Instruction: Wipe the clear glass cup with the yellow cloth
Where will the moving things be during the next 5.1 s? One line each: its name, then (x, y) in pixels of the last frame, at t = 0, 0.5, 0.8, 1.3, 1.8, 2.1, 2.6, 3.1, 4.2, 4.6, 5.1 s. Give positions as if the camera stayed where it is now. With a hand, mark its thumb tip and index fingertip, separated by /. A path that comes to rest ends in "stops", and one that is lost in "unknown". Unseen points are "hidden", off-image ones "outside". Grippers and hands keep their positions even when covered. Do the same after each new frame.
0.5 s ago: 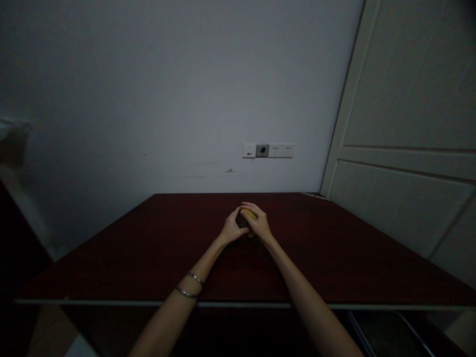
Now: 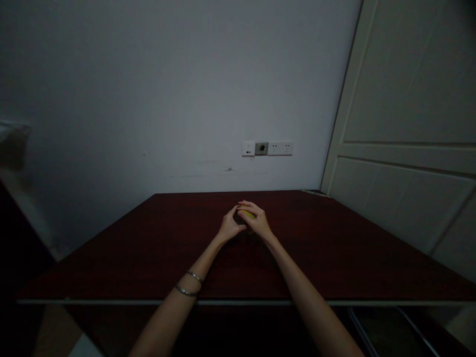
clear glass cup: (239, 218) (243, 219) (236, 212) (237, 213) (240, 213) (240, 212) (239, 212) (237, 217) (242, 211) stops
yellow cloth: (248, 215) (251, 217) (245, 214) (247, 219) (250, 223) (249, 224) (248, 225) (245, 214) (252, 224) (247, 215) (249, 215)
left hand: (248, 226)/(243, 206) (250, 230)/(244, 208) (244, 219)/(239, 205) (247, 219)/(245, 210) (249, 219)/(246, 209) (245, 214)/(245, 212) (247, 217)/(244, 209) (245, 223)/(244, 215) (249, 218)/(245, 209) (240, 208)/(242, 213) (235, 206)/(241, 211)
right hand: (242, 213)/(238, 210) (244, 209)/(241, 206) (240, 213)/(236, 210) (242, 212)/(239, 208) (249, 205)/(245, 202) (246, 207)/(242, 204) (246, 207)/(243, 203) (240, 218)/(236, 217) (251, 203)/(248, 200) (240, 223)/(244, 198) (242, 213)/(247, 196)

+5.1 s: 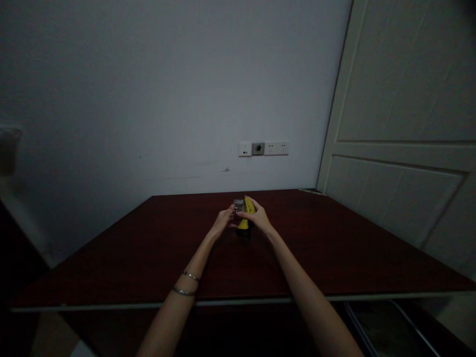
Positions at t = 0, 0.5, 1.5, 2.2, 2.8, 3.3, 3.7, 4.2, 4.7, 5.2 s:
left hand: (233, 206)/(239, 211) (244, 218)/(239, 204) (248, 222)/(240, 204) (248, 222)/(239, 204) (250, 225)/(240, 204) (248, 223)/(240, 205) (245, 218)/(237, 205) stops
right hand: (240, 213)/(245, 196) (241, 210)/(243, 202) (249, 202)/(247, 200) (244, 205)/(242, 201) (245, 205)/(243, 201) (244, 206)/(242, 202) (238, 213)/(235, 210) (247, 204)/(244, 200) stops

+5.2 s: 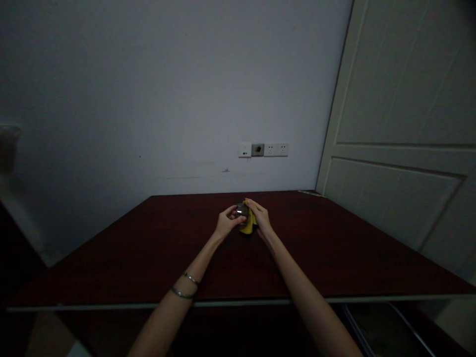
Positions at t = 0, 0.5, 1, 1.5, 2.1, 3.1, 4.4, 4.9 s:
yellow cloth: (249, 221) (245, 212) (246, 211) (244, 216) (247, 218) (244, 213) (247, 218) (248, 219)
left hand: (245, 218)/(239, 206) (237, 209)/(236, 207) (235, 209)/(237, 208) (243, 217)/(236, 206) (247, 223)/(240, 206) (246, 225)/(239, 205) (247, 219)/(242, 206) (247, 222)/(242, 209)
right hand: (250, 203)/(247, 200) (238, 221)/(242, 196) (239, 213)/(245, 196) (240, 210)/(240, 200) (244, 207)/(241, 202) (238, 216)/(234, 213) (245, 208)/(242, 203) (243, 208)/(241, 203)

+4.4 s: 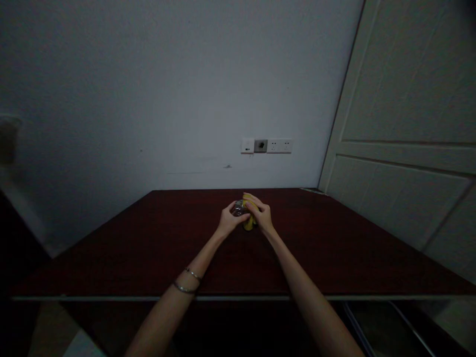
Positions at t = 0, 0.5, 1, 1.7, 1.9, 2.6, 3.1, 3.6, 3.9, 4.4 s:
left hand: (249, 215)/(243, 203) (249, 219)/(243, 205) (249, 222)/(245, 209) (249, 218)/(243, 204) (239, 206)/(238, 201) (238, 205)/(241, 205) (243, 211)/(238, 201) (250, 220)/(245, 204) (249, 218)/(242, 202) (252, 223)/(245, 203)
right hand: (247, 204)/(244, 199) (245, 204)/(242, 199) (244, 205)/(241, 201) (251, 198)/(246, 196) (242, 208)/(241, 194) (239, 212)/(245, 194) (243, 205)/(244, 198) (248, 201)/(246, 197) (246, 206)/(243, 201) (248, 202)/(245, 197)

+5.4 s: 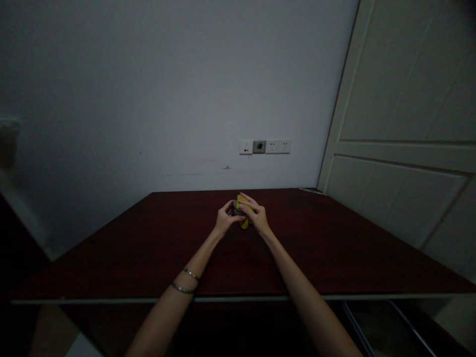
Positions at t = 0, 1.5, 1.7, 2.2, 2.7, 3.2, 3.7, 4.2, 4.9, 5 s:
yellow cloth: (243, 209) (242, 207) (244, 208) (242, 208) (246, 215) (248, 217) (249, 218) (244, 211) stops
left hand: (244, 218)/(238, 202) (245, 219)/(239, 204) (245, 219)/(242, 206) (244, 218)/(239, 206) (242, 212)/(240, 204) (245, 216)/(243, 206) (245, 217)/(243, 207) (235, 206)/(238, 212) (244, 218)/(240, 205) (244, 217)/(240, 204)
right hand: (242, 207)/(239, 202) (239, 213)/(235, 209) (239, 208)/(236, 203) (237, 213)/(235, 211) (244, 205)/(242, 201) (246, 203)/(244, 199) (248, 201)/(245, 198) (236, 220)/(241, 195) (239, 207)/(242, 197) (239, 208)/(242, 196)

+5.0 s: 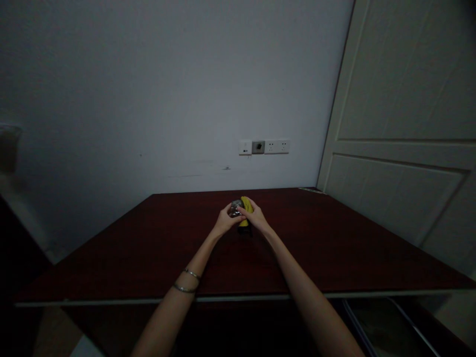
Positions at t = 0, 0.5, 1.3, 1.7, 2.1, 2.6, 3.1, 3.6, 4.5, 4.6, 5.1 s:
clear glass cup: (236, 208) (238, 213) (237, 215) (243, 215) (238, 215) (238, 211) (242, 214) (241, 216) (241, 210) (241, 209) (237, 208)
left hand: (245, 217)/(241, 205) (248, 221)/(239, 202) (248, 222)/(241, 203) (251, 226)/(243, 204) (249, 221)/(243, 205) (248, 217)/(242, 205) (250, 222)/(245, 208) (250, 224)/(247, 209) (250, 221)/(244, 205) (247, 217)/(243, 204) (237, 206)/(240, 208)
right hand: (239, 209)/(243, 197) (243, 207)/(239, 204) (238, 211)/(235, 210) (246, 202)/(243, 201) (240, 209)/(237, 207) (245, 205)/(242, 204) (247, 203)/(243, 201) (244, 205)/(241, 203) (250, 200)/(247, 198) (251, 199)/(246, 197) (236, 220)/(243, 194)

